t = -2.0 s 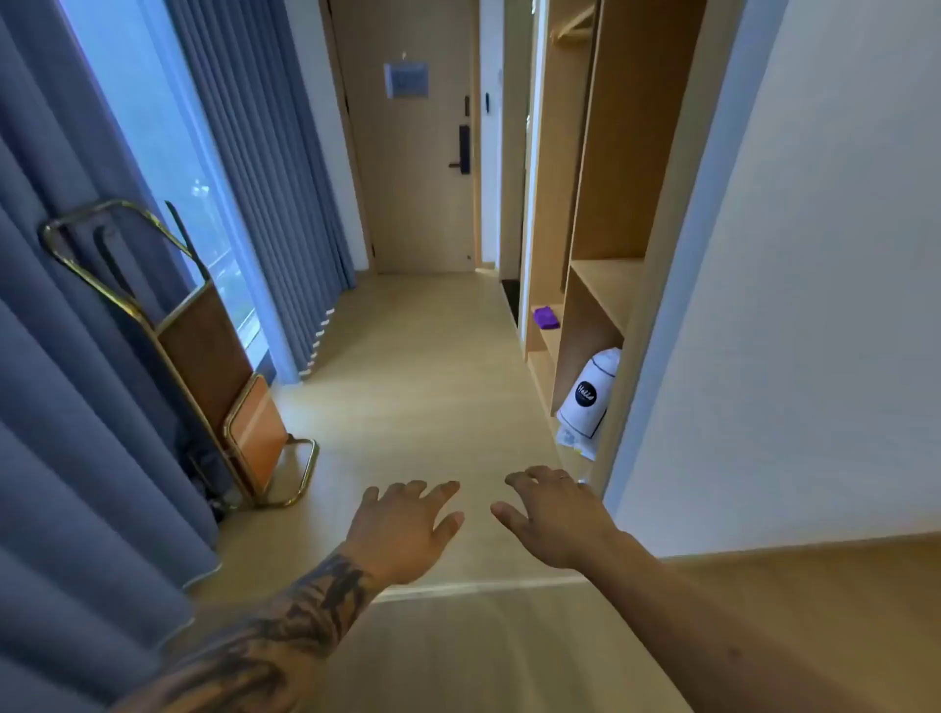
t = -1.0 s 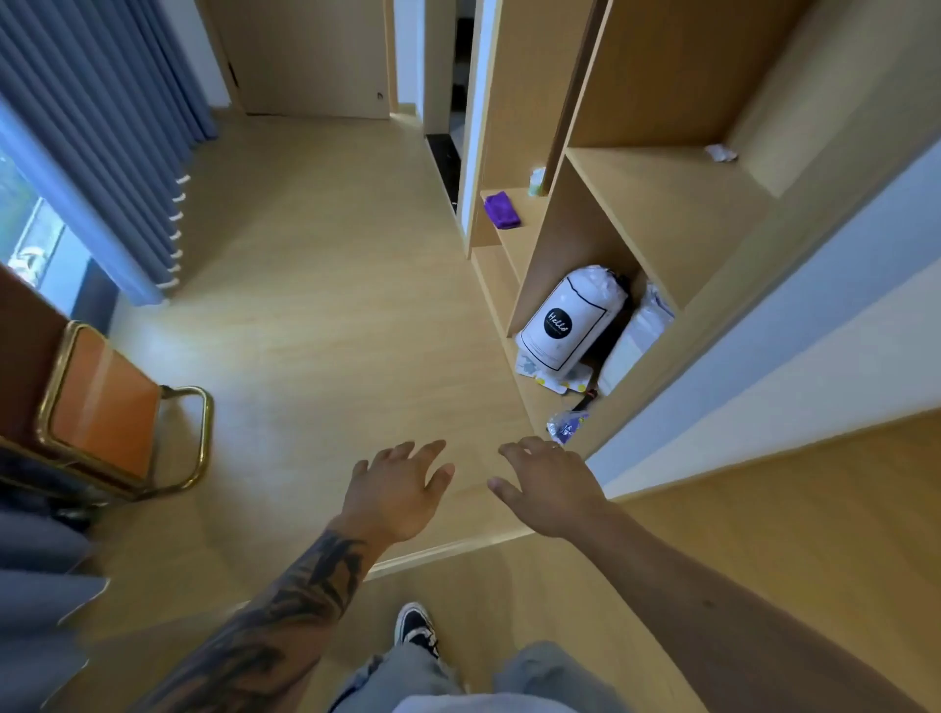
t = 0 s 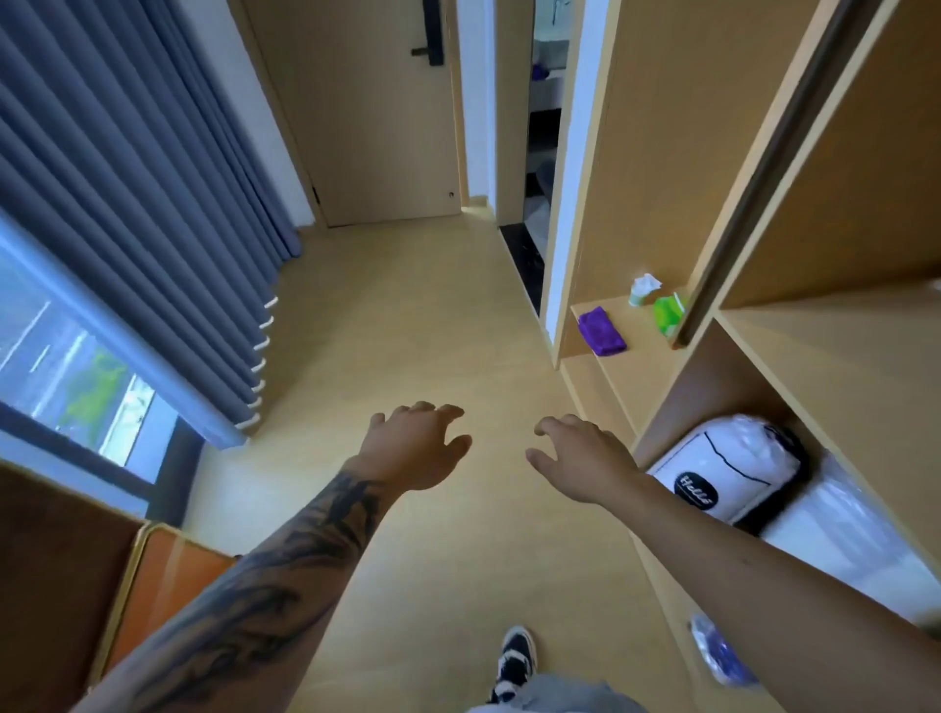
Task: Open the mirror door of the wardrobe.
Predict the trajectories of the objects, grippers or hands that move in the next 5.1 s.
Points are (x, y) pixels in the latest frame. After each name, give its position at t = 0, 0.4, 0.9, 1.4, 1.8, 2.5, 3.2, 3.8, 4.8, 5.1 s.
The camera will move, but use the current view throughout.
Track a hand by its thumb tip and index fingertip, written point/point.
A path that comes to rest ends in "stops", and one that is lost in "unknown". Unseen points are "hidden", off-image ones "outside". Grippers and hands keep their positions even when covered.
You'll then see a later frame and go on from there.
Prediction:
framed mirror door: (773, 169) (773, 169) (773, 169) (773, 169) (928, 26) outside (892, 35) outside outside outside
left hand: (470, 432)/(460, 404) (520, 343)/(519, 326) (618, 244)/(631, 232) (703, 191)/(730, 181) (717, 166)/(744, 155) (695, 158)/(726, 145) (681, 185)/(709, 176) (724, 154)/(755, 133) (738, 100)/(729, 72) (734, 107)/(725, 74)
right hand: (528, 449)/(539, 432) (575, 356)/(586, 350) (657, 266)/(675, 271) (734, 189)/(773, 194) (759, 132)/(777, 151) (761, 132)/(764, 148) (702, 167)/(704, 180) (805, 203)/(806, 218) (886, 216)/(879, 212) (870, 206)/(876, 236)

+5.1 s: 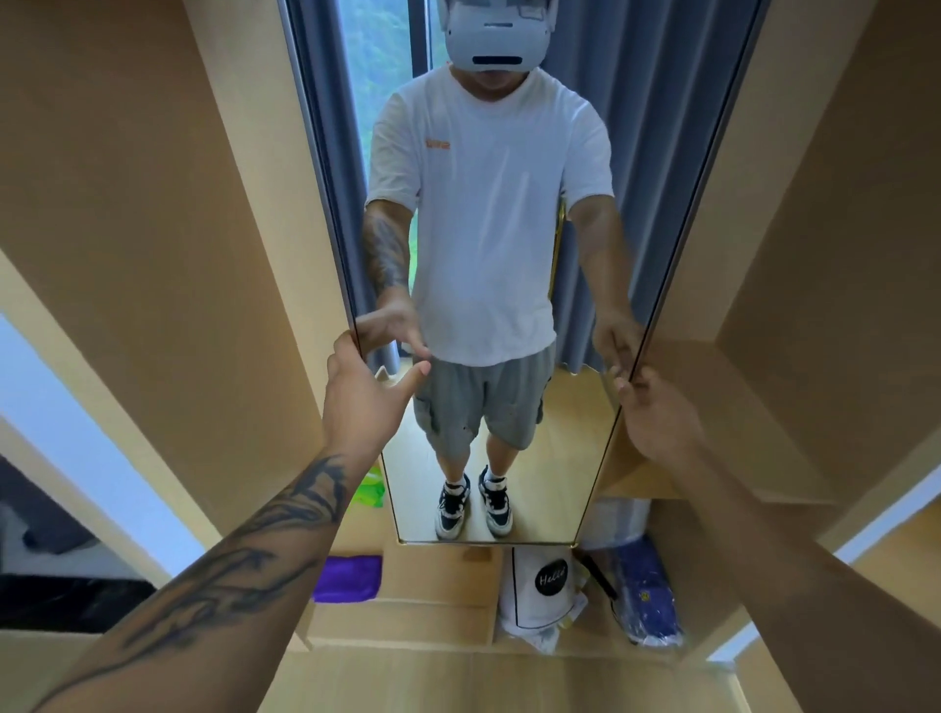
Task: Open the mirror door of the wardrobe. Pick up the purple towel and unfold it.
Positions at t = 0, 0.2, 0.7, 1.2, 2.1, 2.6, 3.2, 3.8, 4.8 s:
framed mirror door: (507, 243) (502, 271) (544, 248) stops
purple towel: (347, 579) (347, 579) (347, 579) (347, 579) (338, 569) (323, 567) (259, 529) (284, 444) (454, 175)
left hand: (427, 360)/(359, 330) (420, 404)/(362, 363) (400, 543)/(374, 514) (304, 585)/(292, 560) (333, 594)/(338, 570) (312, 568)/(321, 562) (298, 491)/(267, 507) (310, 369)/(332, 381) (452, 105)/(484, 111)
right hand: (620, 375)/(623, 384) (589, 427)/(615, 421) (480, 552)/(508, 516) (352, 586)/(368, 554) (363, 601)/(361, 579) (352, 560)/(351, 558) (320, 513)/(322, 509) (331, 385)/(326, 384) (452, 152)/(467, 26)

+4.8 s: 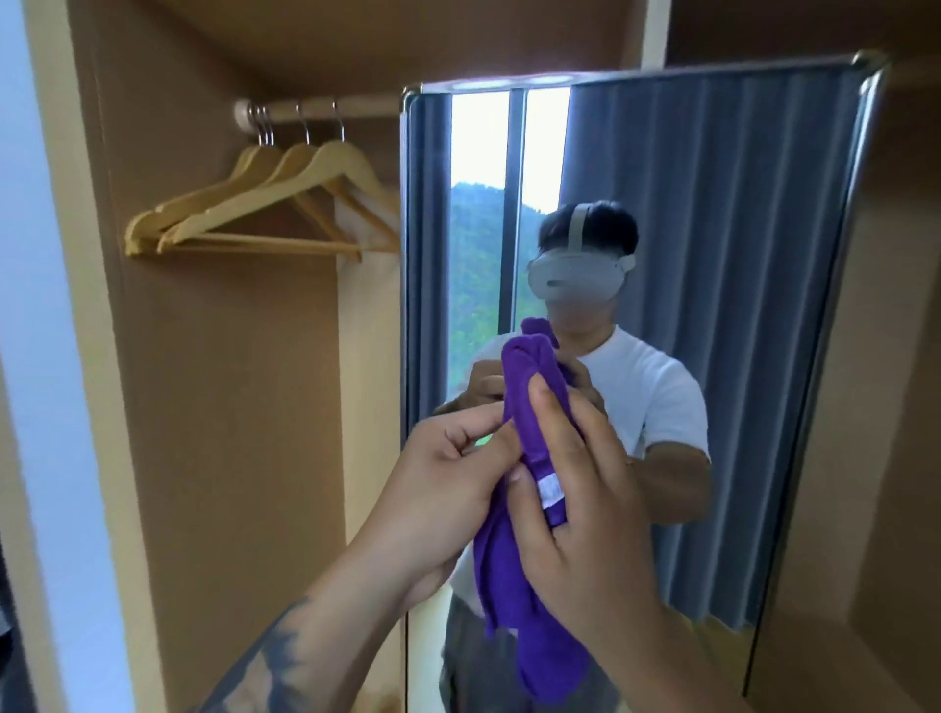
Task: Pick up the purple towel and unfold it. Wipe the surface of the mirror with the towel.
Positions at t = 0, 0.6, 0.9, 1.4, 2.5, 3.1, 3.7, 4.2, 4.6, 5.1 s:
framed mirror door: (617, 470) (619, 457) (618, 452) (620, 446) (606, 444) (593, 430) (591, 436) (576, 438) (562, 434) (549, 413)
purple towel: (529, 515) (617, 262) (645, 261) (524, 259) (565, 257) (539, 265) (529, 237) (612, 259) (470, 266) (429, 258)
left hand: (529, 425)/(558, 428) (423, 188)/(381, 128) (412, 209)/(394, 157) (401, 212)/(394, 170) (401, 217)/(395, 174) (398, 215)/(387, 166) (402, 236)/(394, 196) (400, 237)/(395, 202) (401, 241)/(399, 203) (367, 191)/(368, 159)
right hand: (527, 462)/(547, 374) (599, 100)/outside (592, 85)/(587, 24) (460, 106)/(437, 59) (512, 101)/(484, 51) (499, 100)/(492, 64) (431, 109)/(395, 75) (573, 87)/(576, 48) (402, 115)/(381, 99) (424, 133)/(415, 61)

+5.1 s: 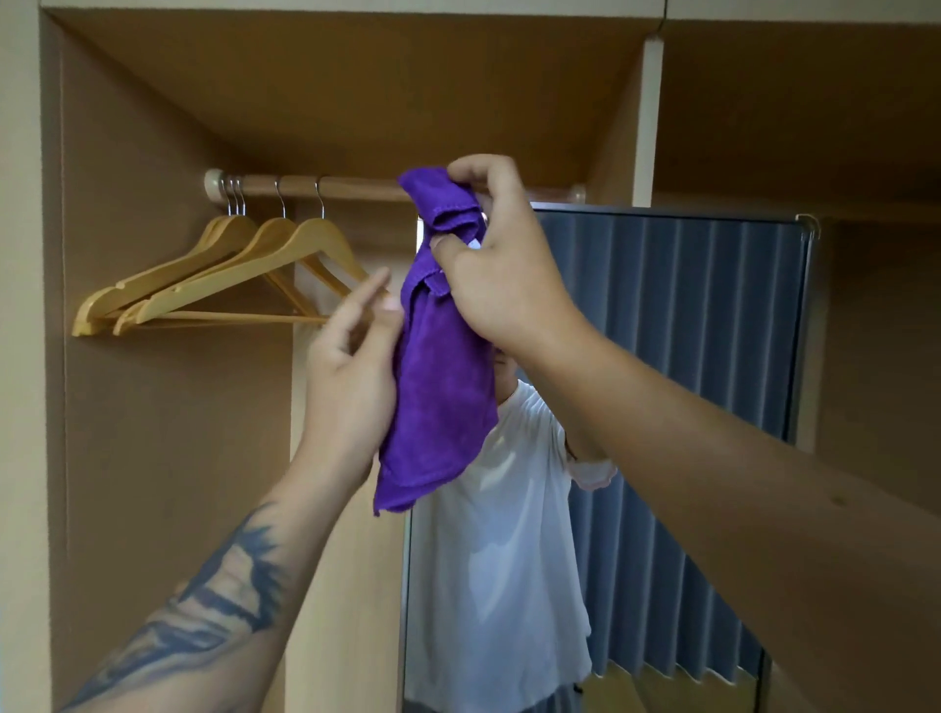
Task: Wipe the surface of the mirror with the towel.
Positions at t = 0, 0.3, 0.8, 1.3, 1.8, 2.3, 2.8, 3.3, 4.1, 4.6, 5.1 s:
framed mirror door: (595, 544) (595, 544) (595, 544) (607, 518) (605, 540) (597, 534) (597, 535) (594, 530) (600, 544) stops
purple towel: (438, 353) (431, 410) (395, 342) (398, 336) (412, 450) (397, 345) (413, 424) (408, 377) (407, 373) (409, 523) (412, 491)
left hand: (392, 296)/(392, 265) (403, 230)/(410, 190) (369, 184)/(384, 167) (445, 190)/(460, 203) (412, 284)/(429, 284) (443, 190)/(457, 191) (419, 258)/(429, 246) (422, 214)/(442, 227) (422, 223)/(433, 197) (417, 376)/(428, 345) (423, 364)/(412, 329)
right hand: (452, 247)/(447, 184) (408, 273)/(408, 237) (460, 251)/(469, 172) (455, 258)/(488, 191) (456, 256)/(491, 187) (457, 256)/(489, 182) (458, 253)/(490, 181) (456, 257)/(490, 184) (474, 345)/(484, 272) (478, 367)/(495, 300) (476, 377)/(498, 310)

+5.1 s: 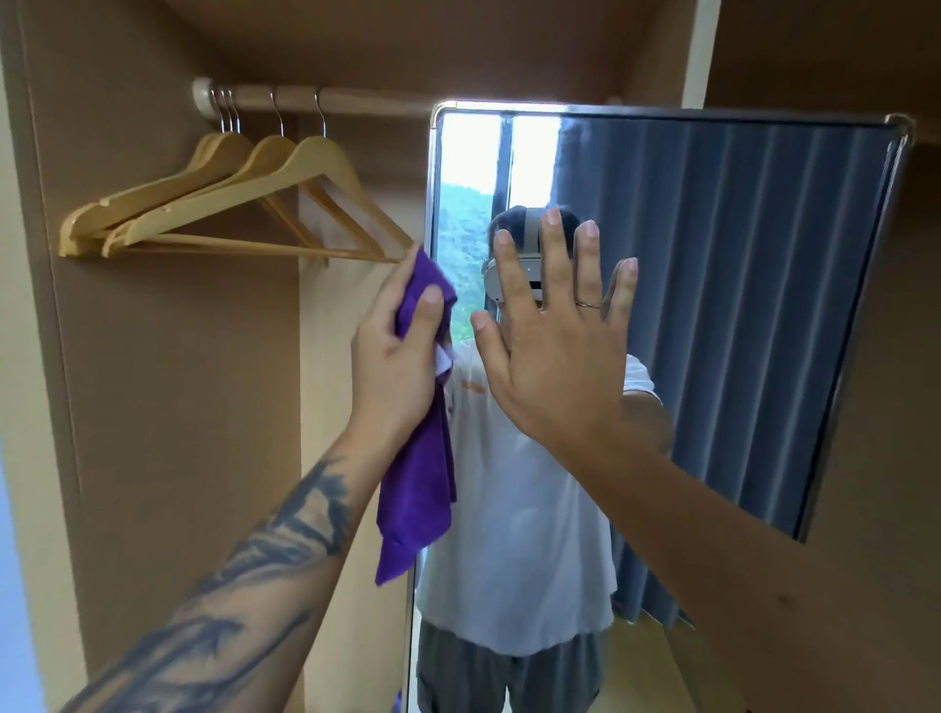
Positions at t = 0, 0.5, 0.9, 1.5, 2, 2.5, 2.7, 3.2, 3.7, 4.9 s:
purple towel: (421, 426) (417, 442) (416, 539) (418, 467) (415, 592) (424, 490) (427, 619) (422, 451) (428, 608) (429, 451)
left hand: (433, 292)/(421, 255) (427, 294)/(416, 259) (425, 395)/(421, 361) (423, 319)/(412, 291) (420, 452)/(425, 438) (420, 344)/(430, 340) (420, 474)/(434, 471) (421, 303)/(425, 295) (418, 468)/(433, 460) (429, 291)/(442, 301)
right hand: (491, 307)/(517, 232) (498, 354)/(524, 281) (515, 389)/(541, 322) (517, 389)/(545, 323) (519, 389)/(544, 324) (520, 391)/(542, 327) stops

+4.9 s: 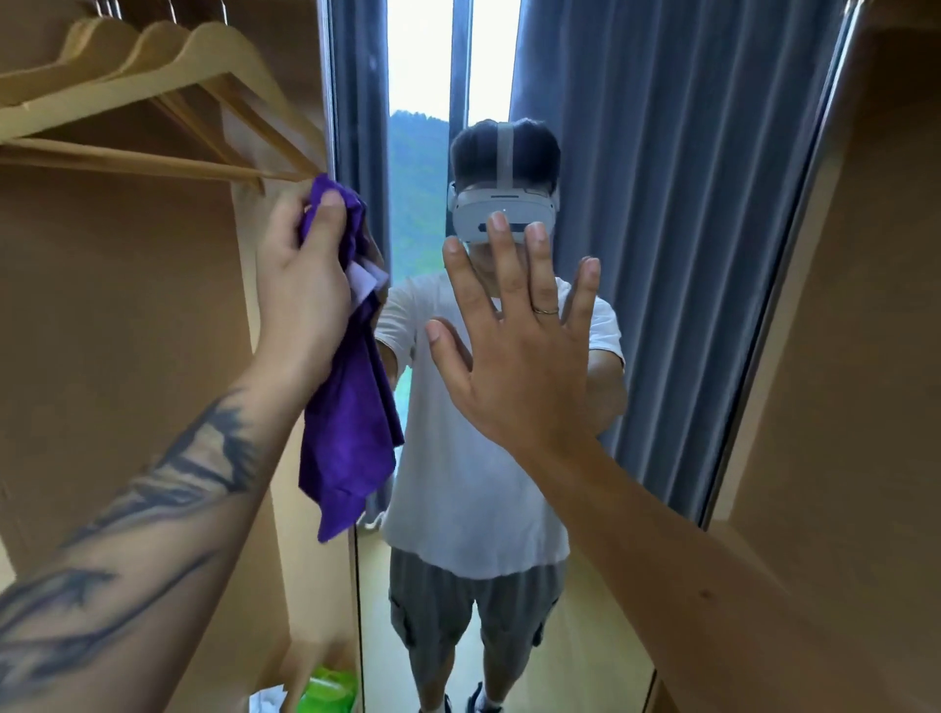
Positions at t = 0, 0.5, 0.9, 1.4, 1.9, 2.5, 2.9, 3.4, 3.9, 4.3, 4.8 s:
purple towel: (351, 375) (354, 501) (343, 354) (352, 485) (358, 535) (350, 473) (364, 604) (356, 511) (360, 592) (365, 600) (357, 524)
left hand: (336, 195)/(354, 208) (340, 346)/(363, 368) (337, 188)/(320, 146) (340, 347)/(338, 317) (345, 408)/(346, 378) (337, 332)/(345, 322) (348, 482)/(366, 476) (342, 382)/(351, 367) (344, 462)/(364, 465) (346, 476)/(369, 485) (332, 391)/(361, 405)
right hand: (447, 311)/(467, 241) (461, 349)/(482, 280) (462, 348)/(483, 280) (461, 347)/(483, 281) (462, 348)/(485, 281) (463, 350)/(484, 282) (453, 446)/(484, 382) (446, 481)/(482, 420) stops

